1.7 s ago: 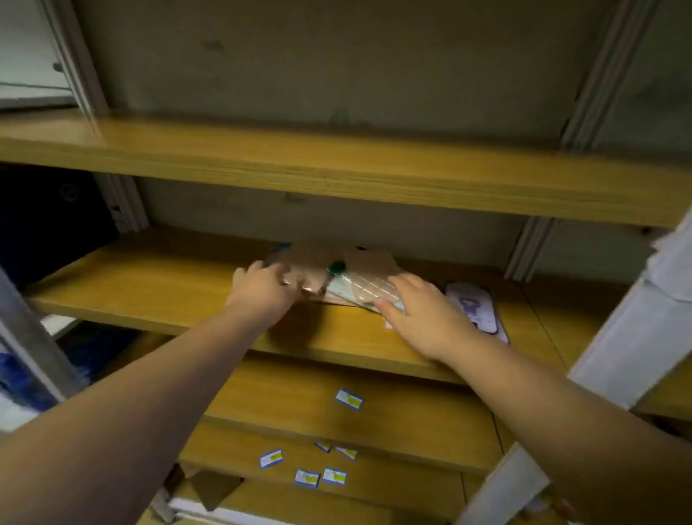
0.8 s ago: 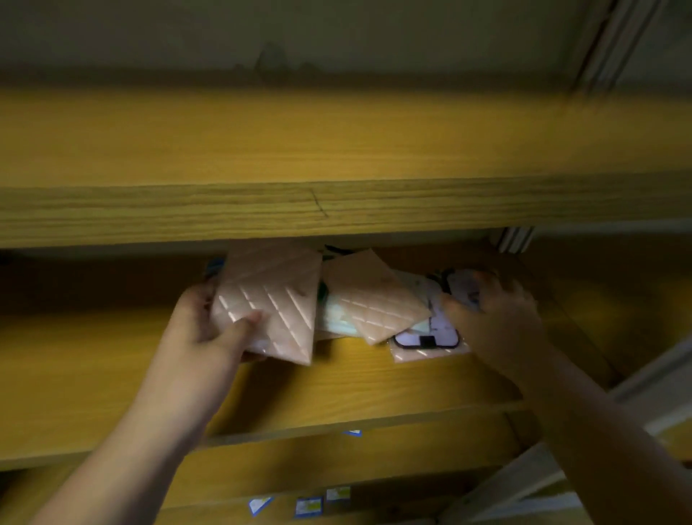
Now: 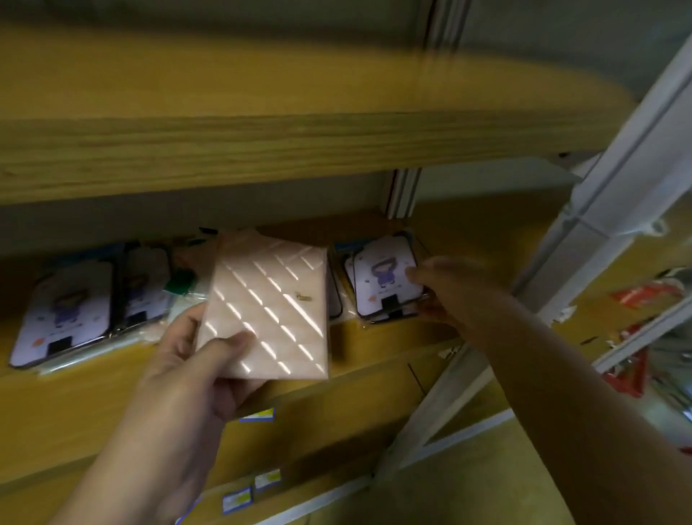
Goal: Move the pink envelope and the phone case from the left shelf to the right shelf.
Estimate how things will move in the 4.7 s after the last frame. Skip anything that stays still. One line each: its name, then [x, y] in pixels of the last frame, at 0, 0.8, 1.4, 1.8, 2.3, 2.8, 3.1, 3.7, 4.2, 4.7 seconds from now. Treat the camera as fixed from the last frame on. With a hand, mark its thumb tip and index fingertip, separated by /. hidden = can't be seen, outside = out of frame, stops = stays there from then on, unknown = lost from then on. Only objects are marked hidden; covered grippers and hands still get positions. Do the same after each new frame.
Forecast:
pink quilted envelope: [267, 308] [688, 481] outside [609, 241] [583, 238] stops
purple cartoon phone case: [385, 275] outside outside outside [663, 230] [632, 226] stops
left hand: [248, 346]/[243, 303] outside outside [642, 249]/[623, 232] [606, 248]/[584, 229] [656, 259]/[635, 238] [671, 254]/[645, 230] [691, 308]/[666, 272] outside outside
right hand: [404, 273]/[409, 278] outside outside outside outside/[684, 224] [656, 224]/[642, 218] [679, 227]/[658, 212] outside/[666, 248] [675, 447]/[618, 406] [475, 460]/[416, 405]

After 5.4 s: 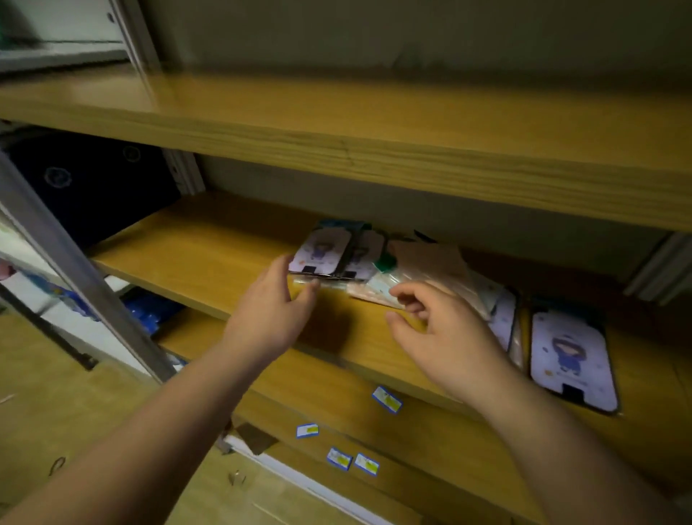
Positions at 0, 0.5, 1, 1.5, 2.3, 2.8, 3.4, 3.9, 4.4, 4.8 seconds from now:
purple cartoon phone case: [321, 250] [310, 246] [325, 253] [337, 265] [479, 411] hidden outside outside outside outside
pink quilted envelope: [435, 271] [435, 271] [435, 279] [444, 285] outside hidden hidden hidden hidden outside
left hand: [318, 279]/[292, 252] [308, 253]/[288, 250] [312, 265]/[315, 253] [325, 277]/[331, 264] [445, 447]/[464, 404] unknown
right hand: [387, 313]/[386, 290] [366, 289]/[375, 269] [430, 299]/[484, 292] [458, 297]/[464, 304] outside unknown

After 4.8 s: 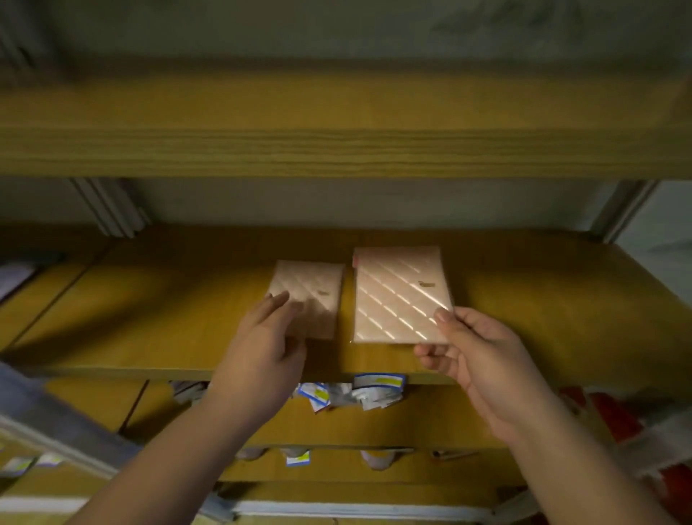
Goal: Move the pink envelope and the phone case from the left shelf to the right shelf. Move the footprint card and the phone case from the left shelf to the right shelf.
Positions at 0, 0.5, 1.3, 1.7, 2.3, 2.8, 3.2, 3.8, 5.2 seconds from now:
pink quilted envelope: [401, 294] [290, 287] [278, 292] stops
left hand: [295, 338]/[302, 304] [156, 334]/[168, 300] [37, 401]/[52, 332] outside outside outside outside outside outside
right hand: [436, 316]/[426, 313] [305, 294]/[317, 309] [141, 384]/[158, 330] outside outside outside outside outside outside

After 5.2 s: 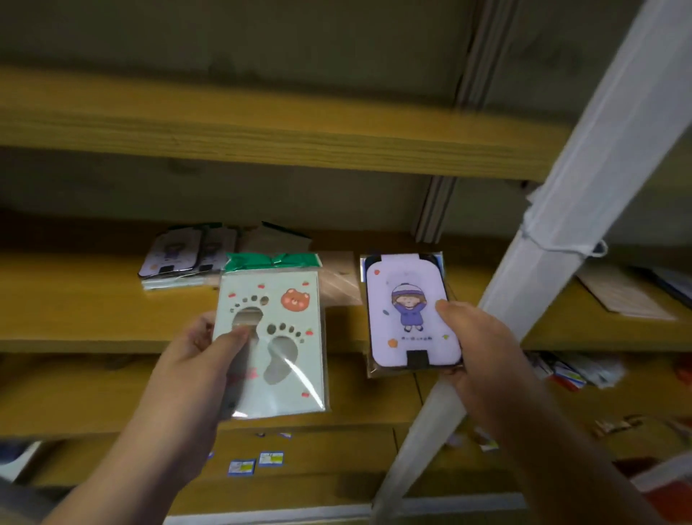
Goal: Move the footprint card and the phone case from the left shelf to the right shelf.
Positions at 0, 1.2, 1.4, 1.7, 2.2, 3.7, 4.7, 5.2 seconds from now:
footprint card with red bear: [270, 337] outside outside [691, 327] [687, 299] outside stops
purple cartoon phone case: [410, 312] outside outside outside outside stops
left hand: [245, 326]/[251, 317] outside outside outside outside outside [373, 440]/[327, 390] [223, 335]/[191, 302]
right hand: [425, 307]/[425, 311] outside outside outside outside outside [415, 376]/[391, 345] [284, 318]/[274, 297]

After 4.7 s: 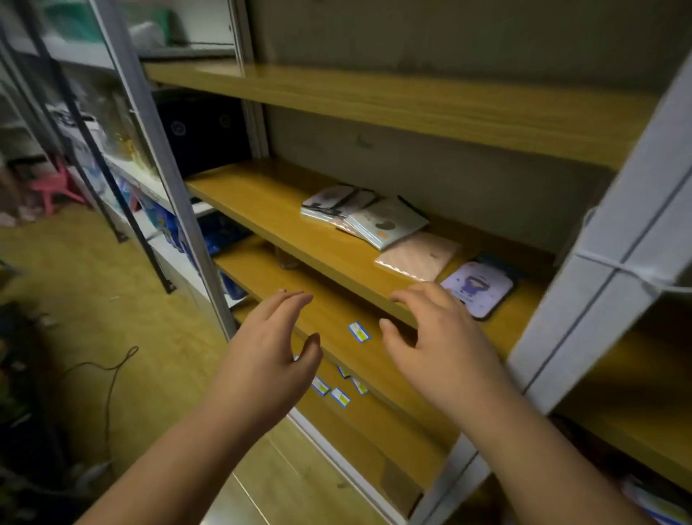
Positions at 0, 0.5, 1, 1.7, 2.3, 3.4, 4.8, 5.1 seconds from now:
purple cartoon phone case: [329, 197] [329, 197] [330, 198] [304, 187] [305, 183] [573, 521] outside outside
footprint card with white bear: [386, 221] [386, 221] [386, 221] [387, 219] [389, 209] outside hidden hidden
left hand: [320, 332]/[312, 283] [298, 237]/[297, 213] [330, 200]/[316, 202] [295, 189]/[299, 174] [294, 187]/[304, 180] outside/[567, 479] outside outside
right hand: [384, 319]/[388, 293] [339, 246]/[347, 234] [318, 216]/[333, 207] [360, 213]/[404, 229] [386, 208]/[393, 210] unknown

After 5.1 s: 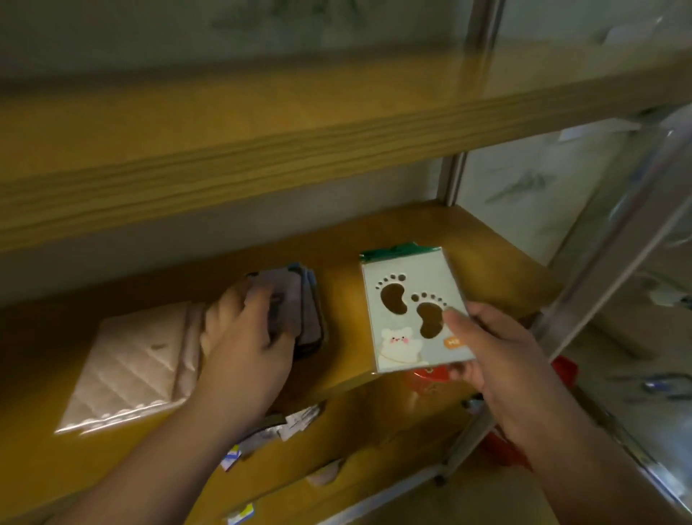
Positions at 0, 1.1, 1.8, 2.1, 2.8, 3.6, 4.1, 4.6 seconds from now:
footprint card with white bear: [414, 307] [415, 284] stops
left hand: [286, 332]/[277, 298] [114, 455]/[90, 403] unknown
right hand: [443, 315]/[442, 306] [204, 415]/[200, 367] unknown

